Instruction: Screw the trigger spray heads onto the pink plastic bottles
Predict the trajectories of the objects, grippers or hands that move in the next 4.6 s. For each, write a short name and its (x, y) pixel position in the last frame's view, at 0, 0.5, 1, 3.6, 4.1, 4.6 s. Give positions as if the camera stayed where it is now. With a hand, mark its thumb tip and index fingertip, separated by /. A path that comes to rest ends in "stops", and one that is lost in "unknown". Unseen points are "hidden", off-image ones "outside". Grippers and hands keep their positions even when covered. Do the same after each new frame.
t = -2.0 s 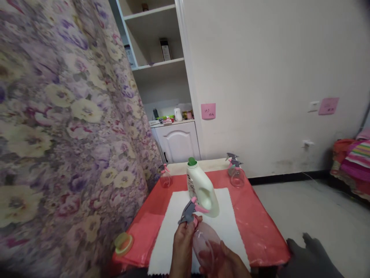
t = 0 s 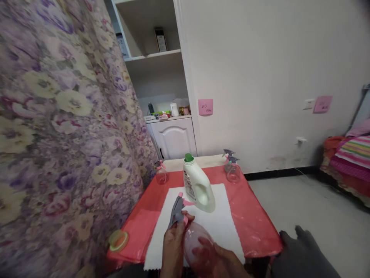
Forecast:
translucent pink plastic bottle: (199, 247) (200, 238) (201, 243) hidden hidden (202, 238)
grey and pink trigger spray head: (178, 209) (181, 206) (180, 205) hidden (143, 217) (143, 217)
right hand: (214, 242)/(200, 240) (216, 242)/(203, 232) (216, 235)/(199, 243) unknown

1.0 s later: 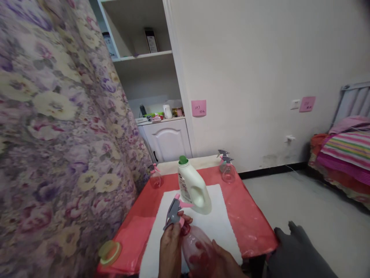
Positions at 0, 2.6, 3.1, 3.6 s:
grey and pink trigger spray head: (175, 211) hidden (136, 226) (136, 226)

